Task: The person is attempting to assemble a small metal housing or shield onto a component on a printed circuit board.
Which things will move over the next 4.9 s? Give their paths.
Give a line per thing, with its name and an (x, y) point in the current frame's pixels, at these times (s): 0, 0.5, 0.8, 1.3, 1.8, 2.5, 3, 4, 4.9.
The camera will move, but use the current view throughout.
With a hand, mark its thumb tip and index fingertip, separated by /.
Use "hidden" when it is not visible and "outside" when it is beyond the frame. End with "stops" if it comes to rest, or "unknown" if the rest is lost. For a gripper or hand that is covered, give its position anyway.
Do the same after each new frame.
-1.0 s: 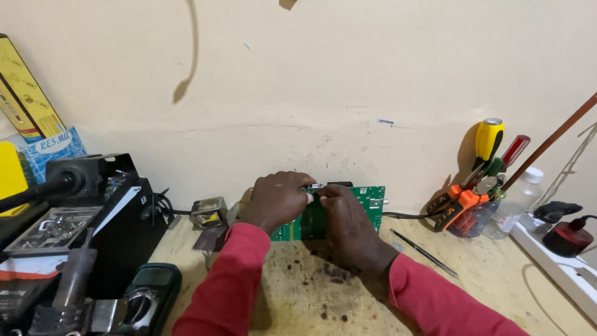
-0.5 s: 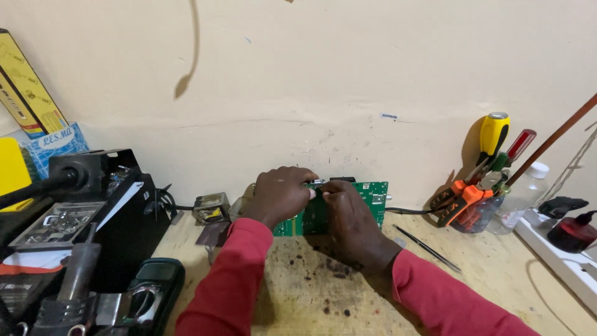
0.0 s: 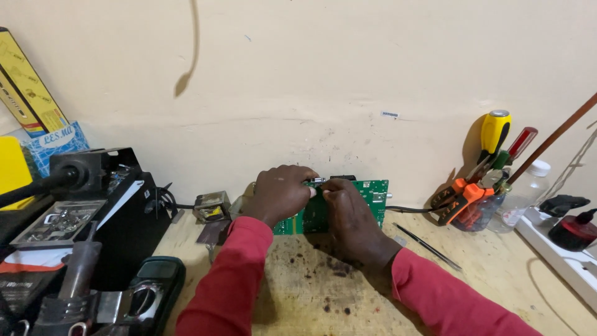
right hand: (321, 205)/(325, 198) (320, 206)/(322, 197) (306, 222)/(317, 195) (319, 201)/(318, 191) (320, 203)/(317, 192) (305, 221)/(314, 195) (324, 199)/(320, 195) (317, 197)/(322, 206) (328, 201)/(331, 205)

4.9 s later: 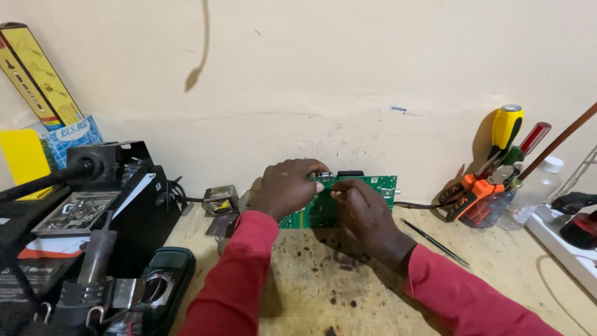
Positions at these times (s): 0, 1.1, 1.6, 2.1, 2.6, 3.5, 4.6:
green printed circuit board: (325, 202) (326, 203) (326, 202) (324, 204) (322, 203) (329, 200) (346, 222)
small metal connector housing: (325, 175) (326, 175) (325, 174) (323, 177) (322, 176) (324, 175) (329, 213)
left hand: (321, 185)/(327, 171) (322, 186)/(325, 172) (321, 185)/(325, 172) (322, 187)/(327, 176) (316, 184)/(328, 174) (317, 187)/(325, 173) (327, 219)/(335, 206)
right hand: (335, 195)/(338, 199) (337, 192)/(333, 190) (340, 192)/(338, 182) (314, 214)/(323, 198) (315, 203)/(320, 203) (361, 237)/(349, 222) (335, 212)/(333, 212)

